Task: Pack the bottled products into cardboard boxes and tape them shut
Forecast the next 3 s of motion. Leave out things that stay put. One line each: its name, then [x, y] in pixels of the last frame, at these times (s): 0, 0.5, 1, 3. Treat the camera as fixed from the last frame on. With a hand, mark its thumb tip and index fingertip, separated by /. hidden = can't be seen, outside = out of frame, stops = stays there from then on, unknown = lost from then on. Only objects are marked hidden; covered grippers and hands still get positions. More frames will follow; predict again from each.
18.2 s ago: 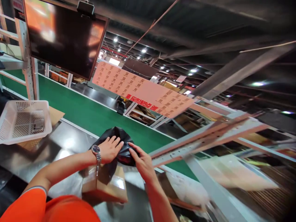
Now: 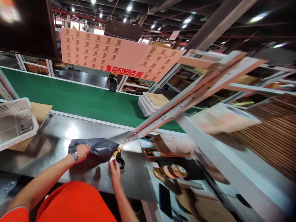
black plastic mailer bag: [94, 151] [87, 152] [89, 153] [92, 167]
yellow tape dispenser: [119, 159] [119, 159] [119, 159] [99, 138]
left hand: [89, 150]/[90, 149] [91, 151]/[93, 153] [82, 164]/[70, 137] [71, 133]/[75, 140]
right hand: [111, 161]/[108, 158] [90, 153]/[89, 147] [92, 150]/[91, 151] [104, 134]/[100, 132]

